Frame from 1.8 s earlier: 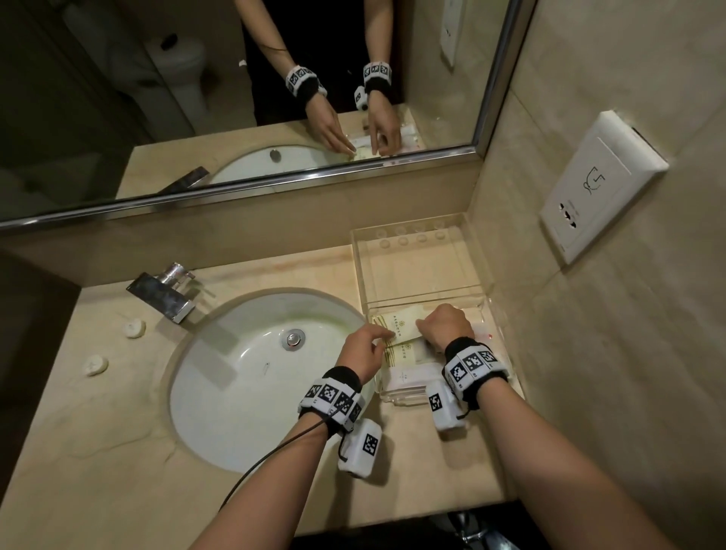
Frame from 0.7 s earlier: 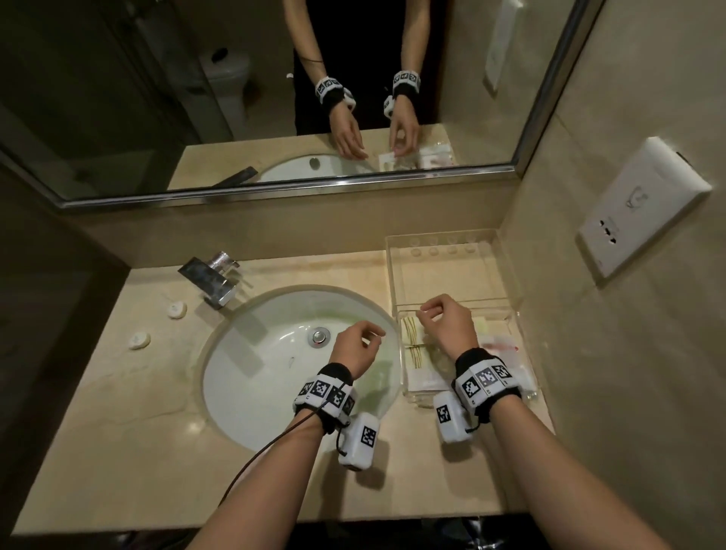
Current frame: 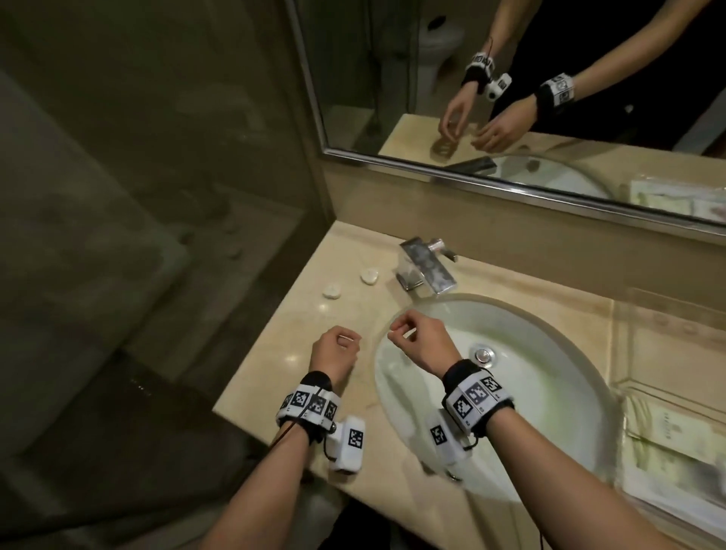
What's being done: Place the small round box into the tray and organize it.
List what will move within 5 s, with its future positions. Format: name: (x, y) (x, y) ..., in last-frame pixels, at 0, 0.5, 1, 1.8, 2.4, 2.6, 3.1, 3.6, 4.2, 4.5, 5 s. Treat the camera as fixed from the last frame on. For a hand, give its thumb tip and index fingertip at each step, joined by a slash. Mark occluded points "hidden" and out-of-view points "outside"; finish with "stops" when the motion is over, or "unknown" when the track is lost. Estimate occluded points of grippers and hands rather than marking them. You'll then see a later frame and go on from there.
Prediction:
small round white box: (331, 290) (331, 290) (342, 309) (573, 379) (709, 442) (720, 446) outside outside outside stops
small round white box: (369, 276) (370, 276) (377, 308) (629, 395) outside outside outside outside outside outside outside
left hand: (354, 343)/(361, 341) (336, 302)/(329, 280) (339, 313)/(345, 299) (591, 397)/(588, 374) outside outside outside outside outside outside outside
right hand: (392, 334)/(396, 332) (367, 289)/(371, 262) (366, 313)/(369, 298) (622, 398)/(643, 384) outside outside outside outside outside outside outside

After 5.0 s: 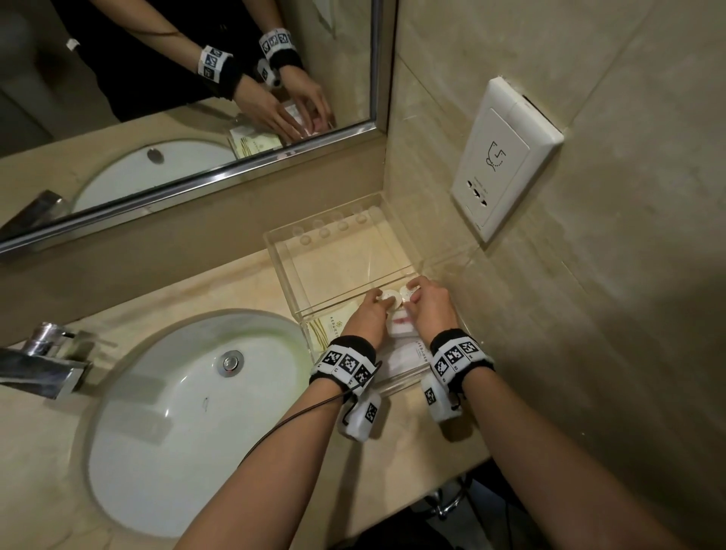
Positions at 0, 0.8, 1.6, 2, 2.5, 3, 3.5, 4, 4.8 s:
small yellow package: (335, 323) (349, 317) (345, 319) (345, 320) (344, 319) (345, 319) (335, 322) (341, 330) (332, 377)
small round white box: (390, 298) (389, 317) stops
small round white box: (407, 293) (409, 314) stops
small white packet with red mark: (402, 323) (391, 339) (390, 340) (391, 348) (392, 352) (391, 357) (387, 364) (393, 372) (396, 408)
left hand: (384, 323)/(390, 296) (355, 340)/(361, 320) (328, 344)/(351, 320) (333, 342)/(352, 321) (330, 341)/(349, 319) (337, 340)/(347, 314) (354, 344)/(365, 333) (338, 344)/(353, 320) (359, 387)/(354, 369)
right hand: (412, 304)/(409, 291) (392, 358)/(396, 343) (396, 342)/(390, 318) (401, 346)/(397, 330) (404, 347)/(393, 331) (406, 348)/(395, 333) (392, 340)/(383, 320) (396, 342)/(390, 323) (412, 368)/(406, 351)

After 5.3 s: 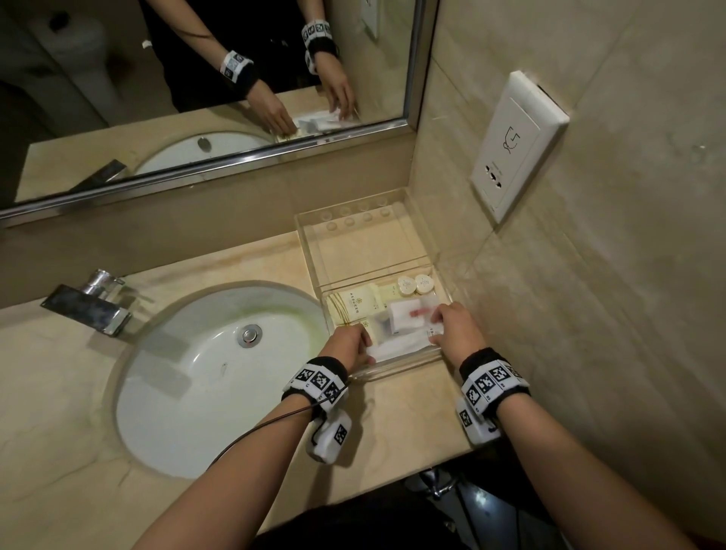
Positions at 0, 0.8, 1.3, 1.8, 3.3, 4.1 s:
clear acrylic tray: (390, 322) (390, 322) (390, 322) (392, 324) (387, 300) (377, 270)
left hand: (371, 361)/(367, 345) (369, 336)/(370, 323) (335, 336)/(325, 332) (344, 366)/(336, 366) (337, 342)/(333, 340) (331, 314)/(338, 321)
right hand: (434, 340)/(433, 325) (410, 296)/(403, 280) (414, 302)/(413, 293) (434, 352)/(442, 365) (427, 322)/(433, 325) (411, 296)/(411, 303)

